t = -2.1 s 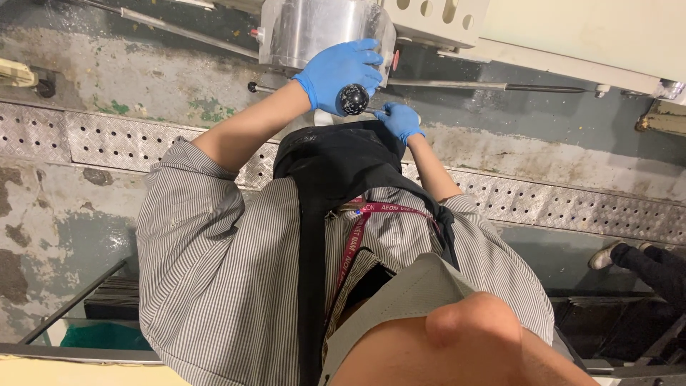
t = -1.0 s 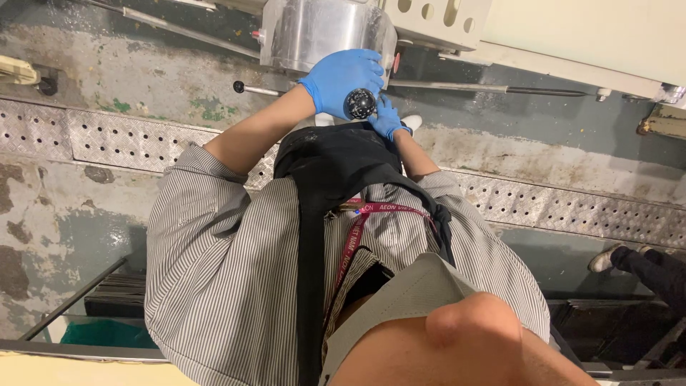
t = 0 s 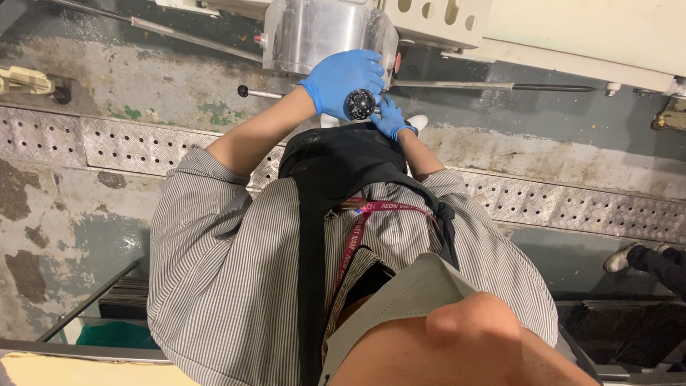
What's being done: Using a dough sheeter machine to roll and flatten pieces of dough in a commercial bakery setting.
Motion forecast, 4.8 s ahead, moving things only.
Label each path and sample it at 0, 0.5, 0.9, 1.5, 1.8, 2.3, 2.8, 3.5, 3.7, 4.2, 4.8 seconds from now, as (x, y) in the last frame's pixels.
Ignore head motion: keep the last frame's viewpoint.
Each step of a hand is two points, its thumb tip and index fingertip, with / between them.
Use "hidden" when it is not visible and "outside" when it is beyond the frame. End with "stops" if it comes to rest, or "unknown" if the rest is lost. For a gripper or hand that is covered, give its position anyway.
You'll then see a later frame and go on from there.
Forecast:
thickness adjustment handle with black knob: (359, 104) (360, 104) (368, 104) (374, 107) (373, 107) (371, 105) (371, 103) (372, 101) (372, 101) (377, 105) (376, 105)
right hand: (370, 117)/(377, 101) (369, 116)/(378, 101) (377, 114)/(382, 110) (383, 114)/(389, 113) (384, 114)/(387, 112) (383, 116)/(388, 112) (382, 115)/(387, 112) (381, 114)/(386, 111) (381, 114)/(386, 111) (374, 115)/(382, 109) (366, 113)/(374, 98)

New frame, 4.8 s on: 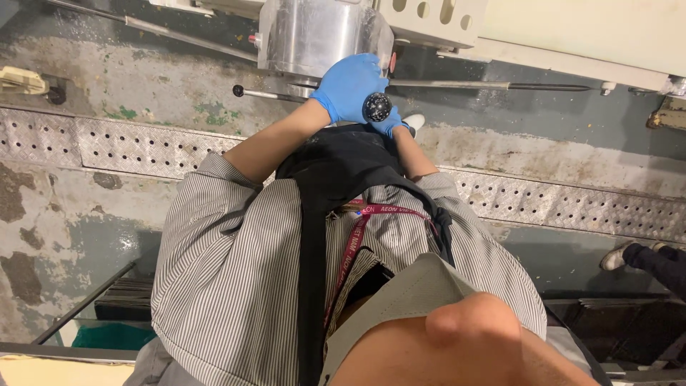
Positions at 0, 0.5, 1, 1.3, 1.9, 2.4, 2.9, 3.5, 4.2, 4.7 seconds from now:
thickness adjustment handle with black knob: (376, 107) (371, 110) (372, 110) (374, 109) (379, 108) (378, 108) (376, 110) (373, 122) (185, 144) (185, 144)
metal control lever with black ball ends: (281, 96) (279, 96) (279, 98) (279, 97) (280, 97) (280, 96) (280, 97) (276, 104) (236, 128) (260, 117)
left hand: (379, 111)/(378, 91) (379, 111)/(374, 92) (378, 112)/(373, 95) (377, 114)/(374, 100) (381, 111)/(375, 97) (381, 111)/(377, 93) (378, 113)/(374, 96) (371, 131)/(377, 107) (150, 93)/(148, 86) (232, 96)/(228, 74)
right hand: (365, 114)/(372, 99) (361, 115)/(364, 101) (369, 130)/(368, 120) (374, 142)/(374, 133) (364, 122)/(368, 113) (390, 147)/(395, 139) (364, 119)/(373, 115) (379, 121)/(383, 120) (402, 87)/(390, 90) (303, 126)/(301, 115)

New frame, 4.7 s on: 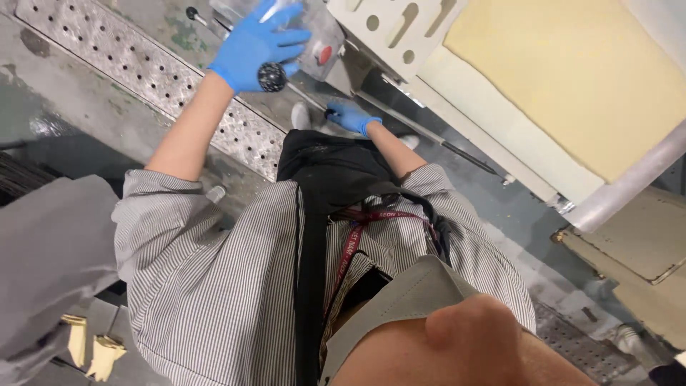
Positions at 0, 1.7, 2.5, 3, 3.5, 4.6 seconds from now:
thickness adjustment handle with black knob: (271, 76) (302, 47) (313, 63) (316, 62) (317, 62) (323, 78)
metal control lever with black ball ends: (294, 88) (248, 27) (248, 27) (249, 41) (248, 42) (251, 20)
pale yellow dough sheet: (573, 75) (564, 44) hidden hidden hidden hidden
left hand: (292, 59)/(297, 36) (320, 57)/(316, 55) (324, 61)/(323, 58) (328, 52)/(322, 47) (327, 48)/(317, 45) (324, 66)/(323, 60)
right hand: (327, 113)/(328, 102) outside (395, 78)/(427, 67) (332, 95)/(338, 99) (331, 101)/(339, 99) (358, 108)/(365, 95)

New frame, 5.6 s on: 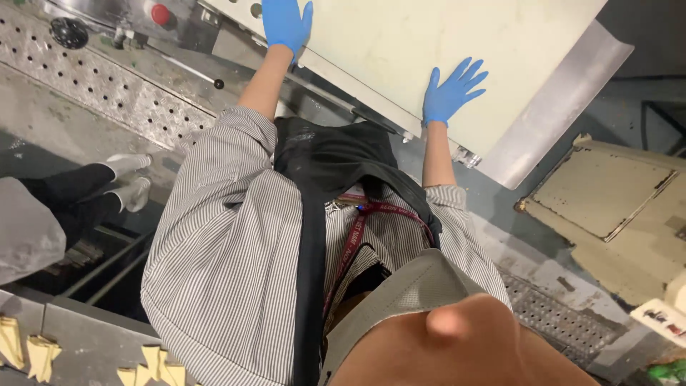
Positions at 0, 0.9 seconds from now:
left hand: (313, 3)/outside outside
right hand: (438, 67)/(474, 56) outside

